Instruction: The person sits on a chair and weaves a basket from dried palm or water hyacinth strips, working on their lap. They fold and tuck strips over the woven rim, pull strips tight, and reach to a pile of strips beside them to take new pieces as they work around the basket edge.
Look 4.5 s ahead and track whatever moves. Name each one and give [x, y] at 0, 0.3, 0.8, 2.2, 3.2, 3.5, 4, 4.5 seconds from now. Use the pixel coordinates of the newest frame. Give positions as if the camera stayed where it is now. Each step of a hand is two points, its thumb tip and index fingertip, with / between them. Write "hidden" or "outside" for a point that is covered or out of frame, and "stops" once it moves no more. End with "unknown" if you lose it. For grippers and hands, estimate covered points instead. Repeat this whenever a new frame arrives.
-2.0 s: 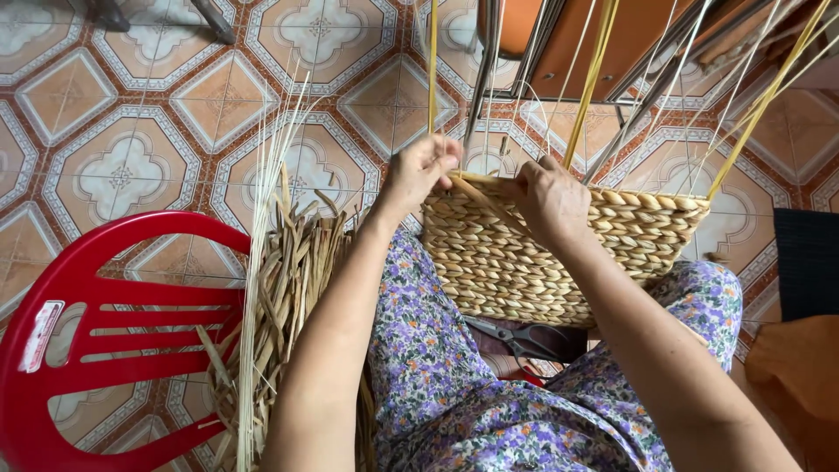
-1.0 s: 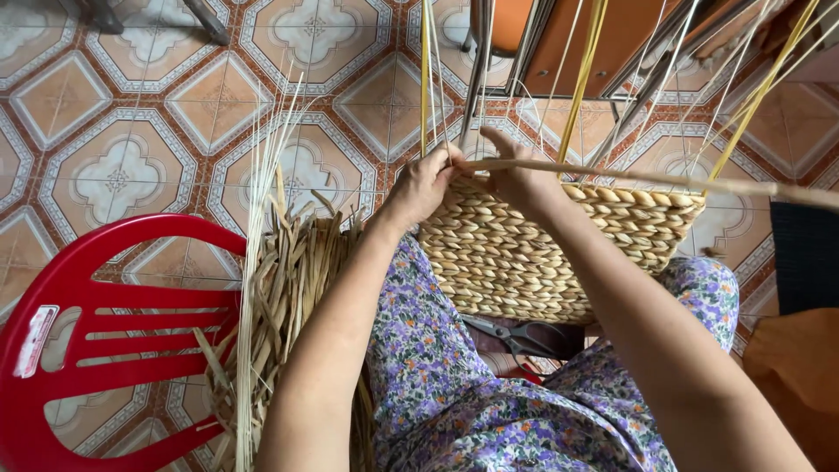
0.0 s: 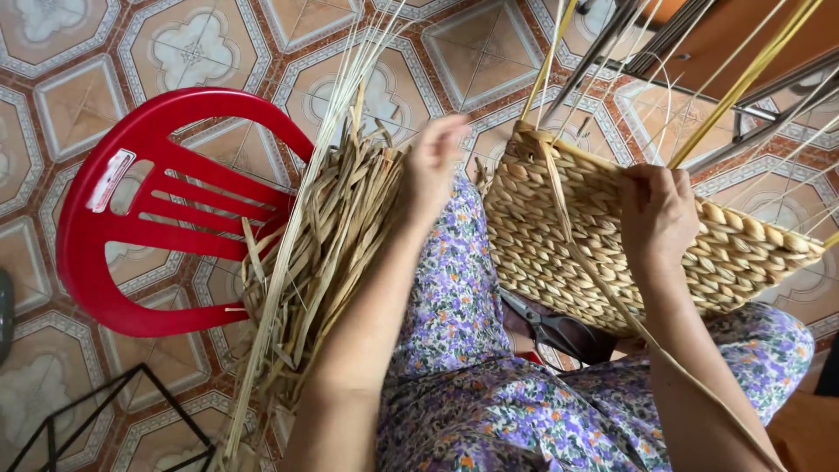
dried water hyacinth strip: [603, 286] [558, 244] [551, 262] [548, 261] [540, 254] [547, 168] [727, 196] [734, 173]
dried water hyacinth strip: hidden hidden hidden hidden [710, 235] [675, 218] [708, 274] [609, 236]
left hand: [456, 135]/[463, 124] [372, 183]/[371, 187] [375, 191]/[365, 186] [556, 142]/[557, 129] [560, 139]/[556, 130] [568, 133]/[565, 122] [572, 144]/[574, 142] [578, 146]/[576, 148]
right hand: [627, 180]/[632, 183] [560, 259]/[553, 255] [545, 288]/[539, 279] outside [575, 156]/[589, 155] [557, 193]/[567, 187] [593, 167]/[611, 139] [626, 161]/[616, 150]

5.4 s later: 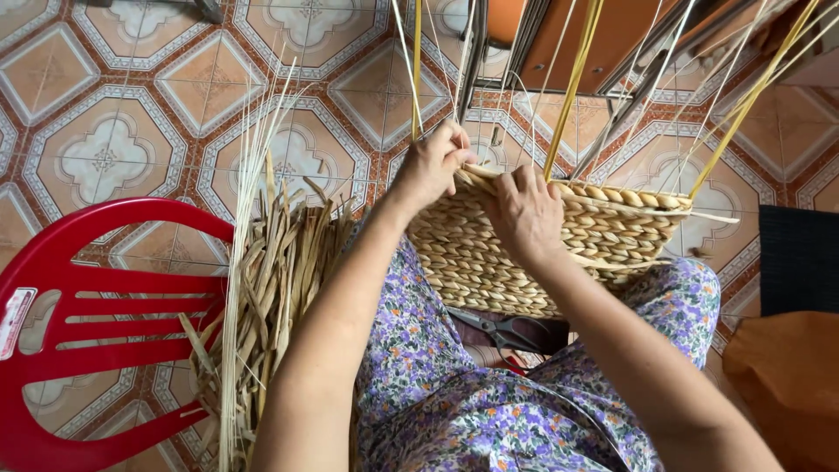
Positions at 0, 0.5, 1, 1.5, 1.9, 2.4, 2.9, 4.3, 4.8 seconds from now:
dried water hyacinth strip: [629, 208] [640, 211] [539, 107] [506, 160] [623, 214] [611, 245] [608, 264] [511, 244] [512, 245]
dried water hyacinth strip: [596, 262] [621, 223] [615, 243] [520, 259] [532, 281] [537, 290] [503, 188] [656, 204] [648, 219]
left hand: [468, 145]/[465, 142] [481, 180]/[488, 170] [467, 158]/[474, 147] [479, 165]/[481, 170] [485, 170]/[496, 171] [487, 157]/[487, 159] [486, 166]/[483, 159] [493, 164]/[496, 168] [496, 166]/[485, 157]
right hand: [489, 196]/[508, 182] [507, 170]/[499, 168] [493, 146]/[502, 118] [501, 174]/[494, 173] [516, 180]/[522, 169] [490, 190]/[492, 169] [493, 204]/[506, 191] [522, 182]/[534, 163] [533, 194]/[553, 190]

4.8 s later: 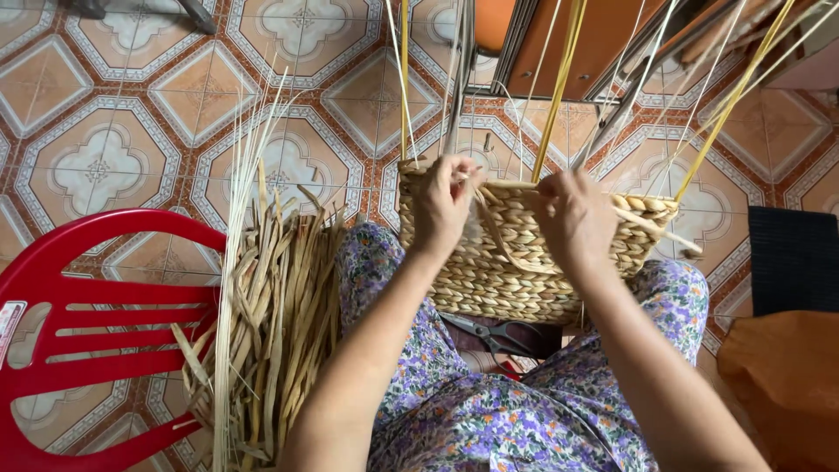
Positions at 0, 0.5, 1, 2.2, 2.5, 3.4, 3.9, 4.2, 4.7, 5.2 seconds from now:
dried water hyacinth strip: [502, 249] [504, 194] [641, 298] [657, 233] [677, 243] [667, 194] [567, 188] [658, 217] [652, 164] [527, 121]
dried water hyacinth strip: [636, 220] [614, 200] [629, 167] [539, 214] [655, 247] [542, 215] [541, 222] [546, 222] [571, 261] [622, 275]
left hand: [485, 171]/[473, 162] [493, 167]/[487, 161] [493, 168]/[493, 171] [509, 179]/[504, 163] [515, 184]/[515, 181] [520, 168]/[516, 174] [519, 169]/[522, 173] [520, 179]/[511, 163] [535, 183]/[531, 185] [520, 167]/[517, 166]
right hand: [522, 198]/[542, 193] [505, 191]/[507, 181] [517, 185]/[522, 169] [539, 206]/[560, 202] [545, 197]/[550, 193] [549, 176]/[545, 172] [555, 190]/[572, 189] [546, 209]/[567, 199] [579, 178]/[590, 172] [543, 164]/[543, 146]

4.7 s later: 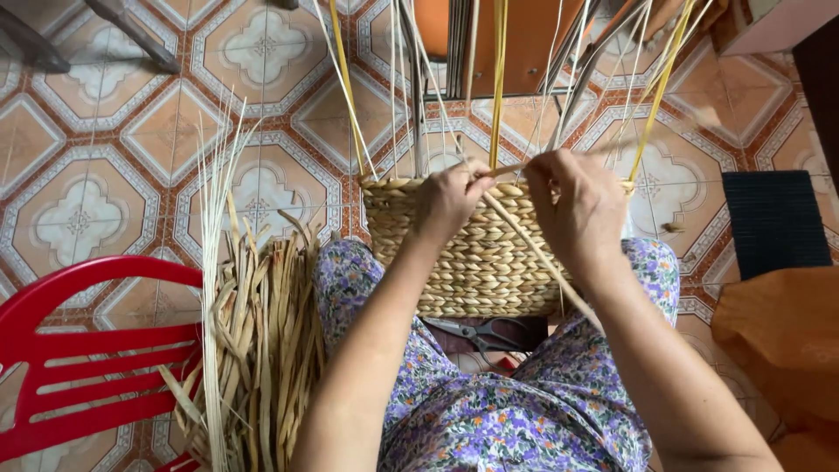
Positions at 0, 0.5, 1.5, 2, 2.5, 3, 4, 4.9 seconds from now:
dried water hyacinth strip: [596, 149] [474, 122] [535, 213] [538, 193] [595, 244] [662, 195] [579, 120] [595, 210]
dried water hyacinth strip: [537, 253] [588, 261] [624, 192] [575, 168] [552, 104] [546, 208] [600, 229] [550, 216]
left hand: [491, 181]/[489, 183] [475, 167]/[472, 166] [489, 180]/[489, 173] [487, 177]/[501, 176] [494, 171]/[498, 170] [521, 177]/[528, 173] [505, 174]/[509, 172] [512, 174]/[517, 172]
right hand: [524, 173]/[535, 166] [496, 161]/[493, 144] [570, 196]/[561, 189] [578, 172]/[554, 179] [515, 180]/[517, 182] [569, 191]/[575, 177] [523, 192]/[526, 167] [568, 228]/[559, 232]

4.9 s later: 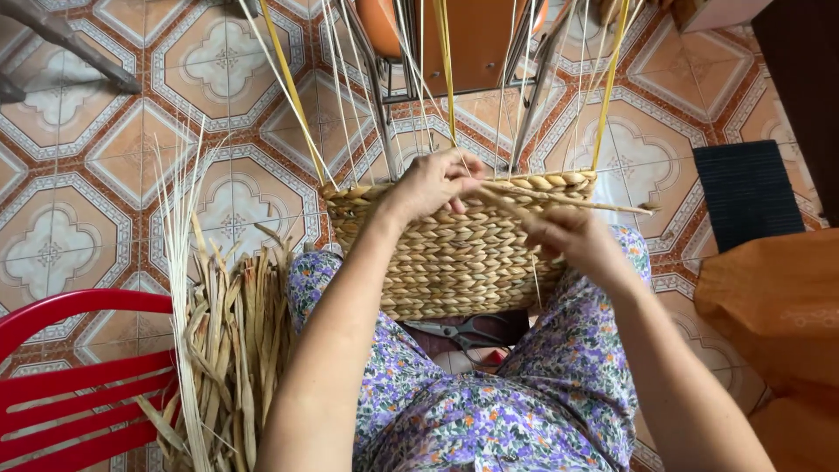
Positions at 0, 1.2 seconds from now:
dried water hyacinth strip: [557, 199] [525, 213]
dried water hyacinth strip: [514, 210] [523, 180]
left hand: [473, 172]/[477, 169] [492, 163]/[489, 171]
right hand: [532, 220]/[525, 225] [527, 189]/[541, 183]

